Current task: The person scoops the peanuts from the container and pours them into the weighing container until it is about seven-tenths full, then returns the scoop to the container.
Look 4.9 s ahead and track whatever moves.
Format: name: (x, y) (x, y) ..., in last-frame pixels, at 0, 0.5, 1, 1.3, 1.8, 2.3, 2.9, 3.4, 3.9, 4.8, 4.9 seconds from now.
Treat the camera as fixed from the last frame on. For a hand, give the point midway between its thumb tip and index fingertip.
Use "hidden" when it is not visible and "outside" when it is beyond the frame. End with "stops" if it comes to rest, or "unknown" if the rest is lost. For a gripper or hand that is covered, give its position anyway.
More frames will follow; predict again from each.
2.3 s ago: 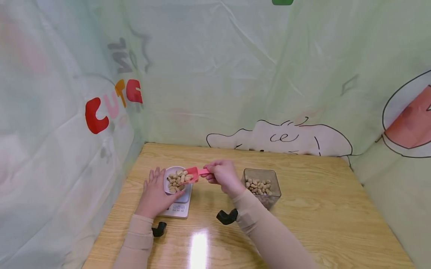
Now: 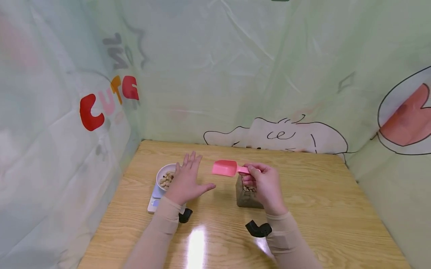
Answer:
pink plastic scoop: (229, 169) (260, 173) (268, 179) (268, 180) (268, 179) (264, 179) (259, 182) (257, 183) stops
left hand: (219, 168) (235, 176) (250, 181) (255, 180) (256, 179) unknown
right hand: (256, 165) (287, 172) (296, 177) (293, 176) (288, 175) (282, 176) (279, 175) (275, 178) stops

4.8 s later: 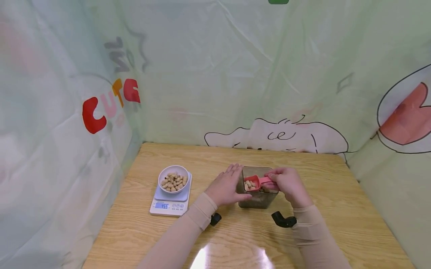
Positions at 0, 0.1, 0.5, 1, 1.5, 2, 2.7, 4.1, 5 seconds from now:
pink plastic scoop: (256, 182) (255, 183) (252, 183) (256, 183) (258, 182) (259, 182) (262, 177) (252, 170) (216, 165)
right hand: (276, 175) (274, 176) (267, 178) (276, 175) (279, 175) (282, 175) (287, 173) (277, 165) (241, 159)

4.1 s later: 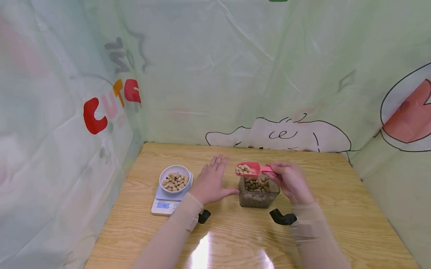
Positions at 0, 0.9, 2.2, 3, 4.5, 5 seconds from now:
pink plastic scoop: (253, 170) (217, 165) (188, 168) (184, 169) (262, 174) (266, 184)
left hand: (243, 172) (201, 175) unknown
right hand: (278, 164) (242, 158) (207, 162) (205, 163) (291, 167) (293, 177)

